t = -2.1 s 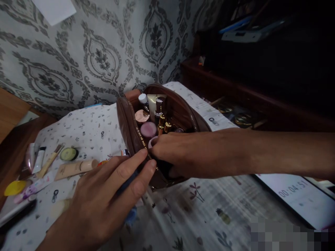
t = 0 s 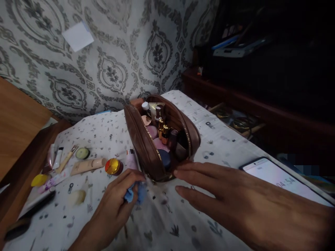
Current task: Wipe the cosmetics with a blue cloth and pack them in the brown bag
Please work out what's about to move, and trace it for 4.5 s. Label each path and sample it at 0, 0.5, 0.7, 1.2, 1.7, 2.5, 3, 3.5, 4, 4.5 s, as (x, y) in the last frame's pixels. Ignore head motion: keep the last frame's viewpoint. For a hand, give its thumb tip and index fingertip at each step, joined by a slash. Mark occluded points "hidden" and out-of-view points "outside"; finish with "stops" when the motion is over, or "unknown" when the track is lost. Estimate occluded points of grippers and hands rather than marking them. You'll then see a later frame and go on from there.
blue cloth: (134, 193) (128, 230) (118, 215) (111, 171) (117, 190) (105, 201) (116, 183) (116, 186) (111, 221) (142, 160)
amber jar with gold lid: (113, 167) (113, 167) (113, 167) (119, 170) (126, 174) (122, 185) (128, 177) (128, 179) (130, 180) (168, 133)
left hand: (136, 185)/(146, 185) (128, 227)/(141, 214) (117, 215)/(128, 202) (115, 168)/(114, 157) (124, 185)/(125, 177) (102, 179)/(110, 173) (111, 187)/(114, 168) (105, 188)/(117, 171) (104, 189)/(116, 197) (136, 154)/(148, 141)

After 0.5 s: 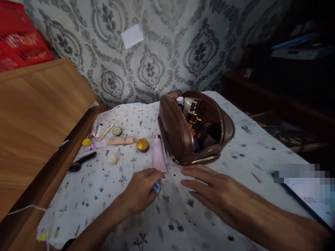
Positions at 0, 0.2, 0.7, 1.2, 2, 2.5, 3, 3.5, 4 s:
blue cloth: (156, 187) (148, 176) (143, 147) (151, 158) (142, 162) (151, 152) (151, 154) (148, 173) (181, 137)
amber jar with gold lid: (142, 145) (142, 145) (148, 149) (154, 153) (151, 159) (157, 154) (156, 156) (159, 156) (209, 120)
left hand: (156, 184)/(167, 180) (147, 175)/(157, 170) (146, 145)/(146, 137) (157, 156)/(158, 151) (144, 145)/(146, 145) (149, 152)/(150, 142) (146, 152)/(152, 145) (148, 150)/(150, 162) (177, 131)/(188, 124)
right hand: (197, 188)/(182, 187) (173, 192)/(164, 195) (152, 166)/(146, 165) (154, 166)/(152, 149) (147, 174)/(149, 159) (156, 162)/(151, 152) (151, 166)/(157, 155) (154, 165)/(160, 150) (220, 132)/(230, 114)

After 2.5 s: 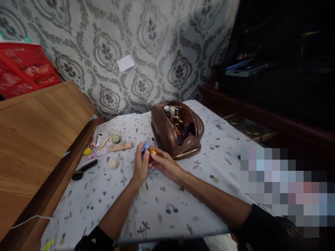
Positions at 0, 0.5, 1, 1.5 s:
blue cloth: (147, 150) (147, 152) (145, 166) (167, 134)
amber jar with gold lid: (152, 153) (152, 154) (154, 154) (185, 120)
left hand: (146, 150)/(146, 143) (143, 149)/(147, 145) (144, 146)/(147, 158) (164, 130)/(172, 125)
right hand: (151, 155)/(147, 150) (147, 159)/(152, 152) (150, 159)/(154, 146) (187, 125)/(192, 114)

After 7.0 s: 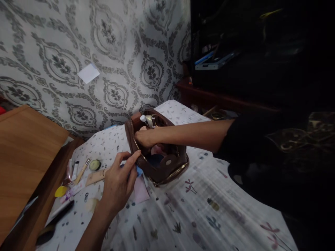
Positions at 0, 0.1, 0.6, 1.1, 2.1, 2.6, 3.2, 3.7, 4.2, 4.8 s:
blue cloth: (138, 171) (139, 171) (139, 171) (136, 181) (107, 192) (84, 174) (63, 187) (107, 184) (118, 198) (113, 206)
yellow-lidded jar: (61, 191) (61, 191) (61, 191) (61, 191) (61, 191) (61, 191) hidden hidden hidden (131, 189)
left hand: (133, 165)/(139, 152) (133, 164)/(140, 151) (134, 164)/(141, 149) (133, 176)/(132, 161) (103, 187)/(108, 182) (76, 175)/(80, 171) (62, 188)/(59, 188) (106, 183)/(105, 174) (115, 192)/(119, 194) (112, 194)/(119, 188)

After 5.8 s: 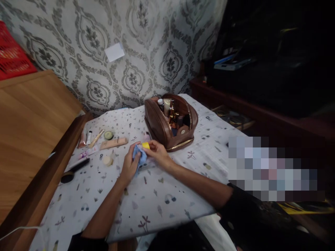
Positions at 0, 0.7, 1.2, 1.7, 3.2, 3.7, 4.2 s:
blue cloth: (140, 156) (133, 161) (136, 164) (138, 165) (134, 164) (132, 159) (162, 134)
yellow-lidded jar: (146, 147) (142, 150) (141, 156) (141, 156) (140, 156) (142, 156) (183, 127)
left hand: (140, 151)/(140, 144) (133, 154)/(133, 157) (141, 156)/(141, 146) (142, 159)/(141, 151) (140, 156)/(140, 151) (138, 143)/(139, 152) (158, 126)/(166, 118)
right hand: (142, 149)/(145, 147) (142, 155)/(141, 149) (138, 166)/(141, 154) (141, 166)/(141, 156) (139, 166)/(139, 152) (148, 168)/(144, 154) (190, 126)/(181, 111)

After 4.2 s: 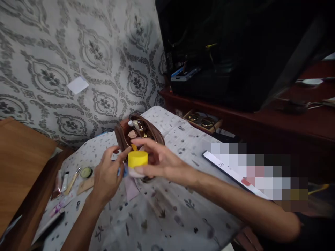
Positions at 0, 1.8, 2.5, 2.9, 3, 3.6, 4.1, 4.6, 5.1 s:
blue cloth: (125, 171) (126, 174) (115, 178) (87, 172) (85, 170) (114, 202) (101, 207) (113, 194) (110, 208)
yellow-lidded jar: (138, 162) (128, 140) hidden hidden hidden hidden hidden hidden hidden
dark jar with green lid: (86, 172) (86, 172) (86, 172) (100, 174) (103, 174) (127, 177) (128, 197) (137, 179) (135, 188)
left hand: (120, 161)/(127, 149) (122, 163)/(127, 150) (113, 175)/(114, 164) (86, 172)/(84, 169) (87, 173)/(86, 170) (112, 188)/(115, 185) (97, 186)/(107, 192) (118, 193)/(116, 181) (108, 190)/(116, 200)
right hand: (133, 170)/(130, 146) (126, 131)/(124, 130) (124, 160)/(122, 151) (115, 191)/(113, 192) (114, 197)/(112, 199) (114, 190)/(115, 191) (111, 212)/(110, 197) (118, 201)/(117, 184) (116, 210)/(111, 192)

